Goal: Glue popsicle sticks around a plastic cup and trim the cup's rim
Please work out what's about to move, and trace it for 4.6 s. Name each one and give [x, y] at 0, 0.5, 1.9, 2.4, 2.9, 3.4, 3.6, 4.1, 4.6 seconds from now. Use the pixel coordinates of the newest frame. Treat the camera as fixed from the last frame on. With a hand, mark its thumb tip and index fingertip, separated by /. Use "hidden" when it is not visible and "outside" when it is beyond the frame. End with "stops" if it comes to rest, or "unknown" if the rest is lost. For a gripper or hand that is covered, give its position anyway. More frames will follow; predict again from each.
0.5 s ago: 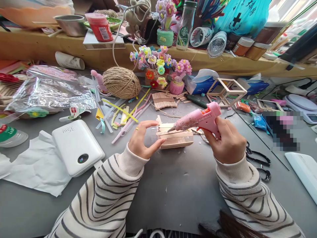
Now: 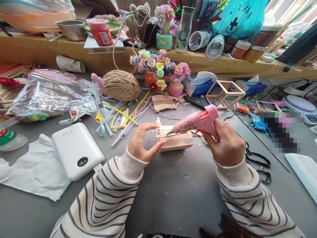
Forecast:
pink hot glue gun: [201, 122] [201, 122] [195, 123] stops
wooden popsicle stick: [171, 135] [171, 135] [171, 135] [171, 135] [163, 138] stops
left hand: [163, 141]/[158, 127] [161, 142]/[158, 132] [155, 144]/[151, 135] [154, 145]/[149, 138] [153, 142]/[149, 140] [155, 143]/[149, 141] [153, 142]/[149, 142] [154, 143]/[149, 141] [153, 141]/[151, 140]
right hand: [203, 129]/[209, 117] [202, 129]/[209, 118] [196, 132]/[202, 121] stops

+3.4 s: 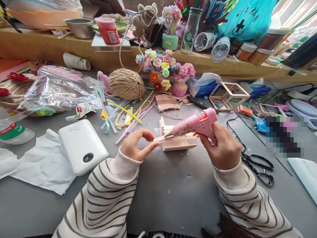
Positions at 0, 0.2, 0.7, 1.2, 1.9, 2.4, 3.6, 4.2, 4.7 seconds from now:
pink hot glue gun: [199, 124] [200, 124] [200, 124] [201, 124] [205, 124] [205, 126] [202, 126] [204, 127] [205, 128]

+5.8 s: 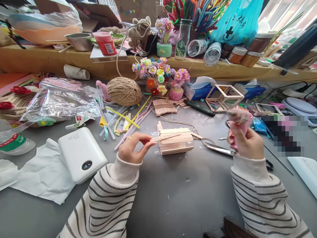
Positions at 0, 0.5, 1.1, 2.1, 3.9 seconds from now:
pink hot glue gun: [239, 122] [243, 122] [237, 122] [235, 122] [226, 121]
left hand: [155, 141]/[152, 140] [155, 142]/[152, 140] [155, 143]/[151, 138] [133, 136]/[131, 131] [102, 131]/[103, 129]
right hand: [230, 125]/[230, 133] [244, 120]/[231, 124] [236, 123]/[225, 125] [231, 122]/[223, 125] [224, 124]/[217, 127]

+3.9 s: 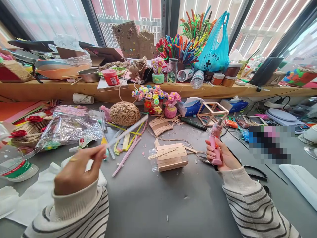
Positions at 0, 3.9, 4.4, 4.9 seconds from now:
pink hot glue gun: [215, 136] [224, 126] [212, 129] [214, 129]
translucent hot glue stick: [121, 136] [183, 165] [204, 170] [199, 170]
left hand: [106, 151]/[107, 149] [171, 190]/[179, 185] [196, 192]/[205, 211] [193, 189]/[204, 206]
right hand: [214, 138]/[209, 141] [226, 136]/[219, 136] [213, 141]/[216, 128] [211, 142]/[220, 128]

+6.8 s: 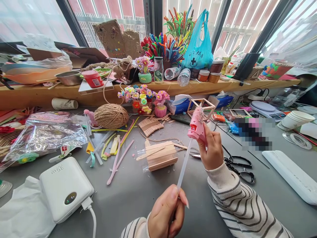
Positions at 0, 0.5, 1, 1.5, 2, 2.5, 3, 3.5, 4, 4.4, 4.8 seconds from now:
translucent hot glue stick: [184, 169] [186, 170] [187, 169] [188, 169] [190, 168] [187, 169] [185, 168] [187, 169] [186, 170] [186, 171] [187, 176]
left hand: [175, 188]/[187, 206] [180, 186]/[190, 202] [179, 187]/[184, 201] [182, 189]/[184, 210] [186, 184]/[192, 206] [183, 185]/[188, 208] [181, 185]/[185, 208] [182, 187]/[186, 209] [181, 188]/[185, 211] [180, 189]/[185, 215] [181, 187]/[186, 206]
right hand: [198, 137]/[204, 122] [200, 138]/[203, 125] [198, 135]/[199, 126] [194, 132]/[196, 124] [195, 132]/[201, 121] [195, 133]/[201, 124] [194, 134]/[200, 124] [194, 135]/[200, 125] [195, 136]/[200, 124] [195, 137]/[199, 125] [197, 140]/[200, 129]

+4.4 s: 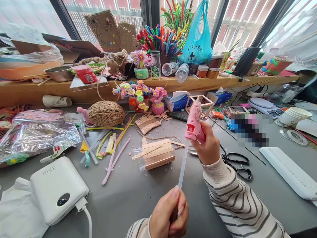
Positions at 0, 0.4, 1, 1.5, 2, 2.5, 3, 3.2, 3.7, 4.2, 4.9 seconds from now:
pink hot glue gun: [195, 124] [196, 128] [192, 134] [193, 134] [191, 134] [190, 133] [188, 133] [186, 130] [198, 121] [190, 128] [173, 138]
translucent hot glue stick: [183, 170] [184, 175] [182, 181] [182, 182] [180, 180] [180, 181] [176, 180] [175, 183] [246, 128] [216, 117] [200, 114]
left hand: [176, 189]/[181, 215] [178, 187]/[183, 206] [179, 190]/[184, 211] [179, 189]/[185, 210] [176, 186]/[181, 208] [176, 186]/[176, 209] [172, 184]/[174, 206] [171, 185]/[184, 194] [177, 198]/[181, 204] [123, 165]/[116, 157] [135, 164]/[127, 153]
right hand: [193, 135]/[197, 123] [195, 138]/[198, 126] [193, 141]/[194, 130] [192, 141]/[196, 130] [194, 142]/[195, 131] [191, 140]/[192, 129] [190, 142]/[192, 129] [188, 141]/[193, 131] [197, 130]/[199, 130] [183, 139]/[193, 139] [174, 146]/[181, 150]

